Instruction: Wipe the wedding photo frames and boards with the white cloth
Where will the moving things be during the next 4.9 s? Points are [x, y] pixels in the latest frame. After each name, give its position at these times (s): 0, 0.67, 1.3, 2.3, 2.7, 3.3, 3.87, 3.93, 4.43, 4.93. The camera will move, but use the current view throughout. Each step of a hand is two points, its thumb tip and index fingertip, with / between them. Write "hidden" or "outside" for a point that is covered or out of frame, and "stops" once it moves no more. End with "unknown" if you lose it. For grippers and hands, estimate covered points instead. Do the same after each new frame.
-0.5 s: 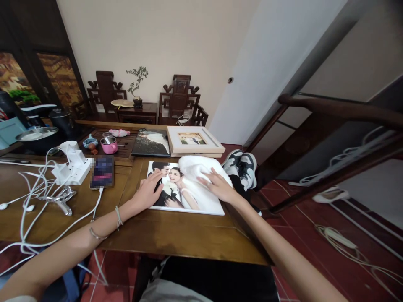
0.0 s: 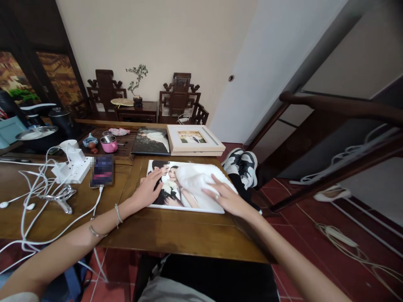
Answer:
white fluffy cloth: [203, 181] [213, 207] [199, 187] [199, 194] [189, 172] [193, 203] [181, 178] [178, 185] [194, 173] [180, 164]
left hand: [162, 182]/[167, 172] [162, 182]/[167, 172] [162, 182]/[166, 173] [161, 181]/[165, 172] [161, 180]/[165, 172] [159, 180]/[164, 172] [156, 172]/[160, 167] [154, 170]/[158, 165] [162, 180]/[164, 171] [161, 181]/[165, 172]
right hand: [201, 190]/[199, 185] [210, 230]/[205, 228] [191, 203]/[185, 201] [192, 214]/[184, 209] [181, 180]/[176, 178] [190, 226]/[183, 224] [171, 196]/[165, 190] [169, 206]/[161, 201] [187, 175]/[184, 178] [174, 161]/[173, 167]

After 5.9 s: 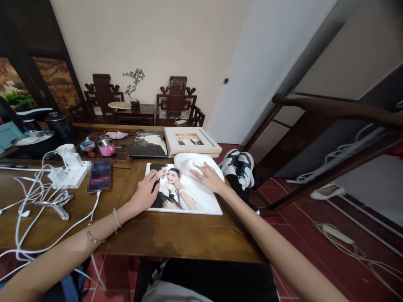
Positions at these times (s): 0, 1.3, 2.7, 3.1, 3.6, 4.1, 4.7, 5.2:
white fluffy cloth: [197, 167] [206, 206] [186, 177] [187, 184] [177, 198] [191, 188] [204, 178] [200, 180]
left hand: [159, 184]/[162, 174] [159, 185]/[163, 175] [158, 185]/[163, 175] [158, 184]/[162, 174] [152, 173]/[157, 168] [159, 184]/[165, 176] stops
right hand: [191, 170]/[188, 170] [205, 232]/[202, 230] [177, 192]/[172, 187] [181, 198]/[176, 195] [173, 220]/[167, 218] unknown

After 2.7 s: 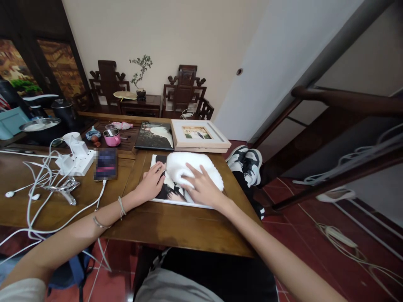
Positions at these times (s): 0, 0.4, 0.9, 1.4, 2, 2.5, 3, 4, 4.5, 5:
white fluffy cloth: [193, 170] [194, 177] [183, 190] [197, 181] [211, 172] [208, 173] [212, 197] [208, 191] [190, 172] [217, 178]
left hand: [164, 176]/[168, 167] [163, 176]/[168, 166] [158, 165]/[163, 160] [164, 175]/[171, 168] [165, 176]/[170, 168] [165, 176]/[169, 170] [165, 176]/[169, 168] [165, 177]/[170, 167] [163, 170]/[163, 159] [166, 176]/[170, 168]
right hand: [183, 185]/[177, 179] [187, 191]/[181, 187] [178, 211]/[172, 209] unknown

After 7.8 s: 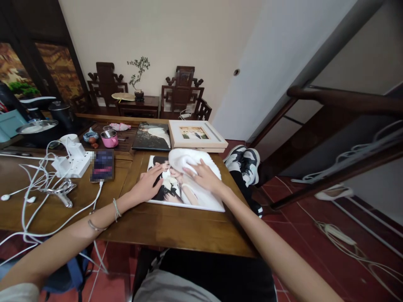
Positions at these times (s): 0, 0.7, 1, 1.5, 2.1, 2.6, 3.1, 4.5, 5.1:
white fluffy cloth: [192, 164] [191, 171] [185, 162] [199, 185] [189, 191] [168, 159] [209, 170] [202, 187] [249, 154]
white wedding photo board with yellow stand: [184, 182] [184, 182] [184, 182] [184, 182] [184, 182] [184, 182] [184, 182] [183, 180] [200, 159]
left hand: [163, 179]/[167, 169] [163, 180]/[167, 169] [162, 179]/[167, 170] [162, 178]/[167, 168] [161, 172]/[164, 163] [163, 179]/[167, 171] [163, 179]/[168, 171] [143, 152]/[140, 140] [154, 164]/[147, 152]
right hand: [185, 171]/[180, 171] [182, 182]/[176, 182] [175, 168]/[171, 170] [195, 201]/[187, 199] [187, 208]/[183, 205] [165, 157]/[164, 163] [203, 175]/[200, 175] [188, 214]/[186, 206] [213, 171]/[220, 178]

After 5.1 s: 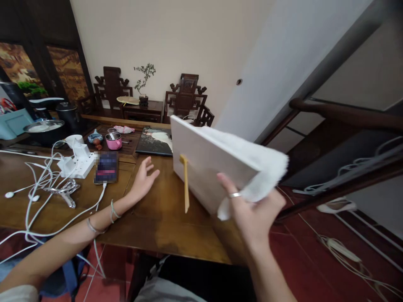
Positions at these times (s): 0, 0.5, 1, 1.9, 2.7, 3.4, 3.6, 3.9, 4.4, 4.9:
white fluffy cloth: [255, 164] [228, 215] [227, 209] [225, 201] [216, 190] [219, 205] [210, 176] [218, 200] [208, 170] [199, 201]
white wedding photo board with yellow stand: [207, 166] [198, 179] [185, 189] stops
left hand: [158, 168]/[152, 156] [160, 170]/[163, 169] [157, 168]/[158, 171] [165, 183]/[151, 183] [166, 184]/[164, 171] [163, 183]/[164, 172] stops
right hand: [219, 178]/[225, 185] [234, 184]/[229, 176] unknown

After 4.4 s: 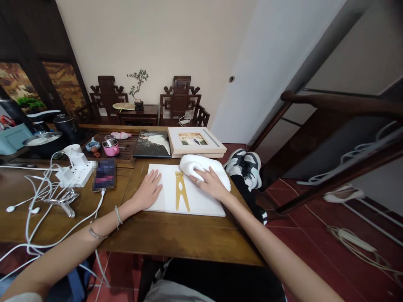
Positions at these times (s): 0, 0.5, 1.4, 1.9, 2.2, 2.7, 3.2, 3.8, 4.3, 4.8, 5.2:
white fluffy cloth: [203, 169] [196, 201] [188, 175] [185, 196] [186, 171] [191, 166] [215, 196] [216, 193] [206, 170] [222, 212] [202, 168]
left hand: [161, 185]/[162, 175] [160, 185]/[162, 175] [160, 183]/[161, 174] [158, 178]/[158, 168] [161, 187]/[163, 178] stops
right hand: [195, 180]/[188, 176] [202, 223]/[183, 217] [184, 191]/[172, 184] [186, 218]/[175, 215] [175, 175]/[171, 174] [181, 166]/[179, 164] [219, 212]/[212, 204] [217, 208]/[208, 202] [199, 177]/[194, 176] [233, 239]/[211, 228] [191, 175]/[184, 172]

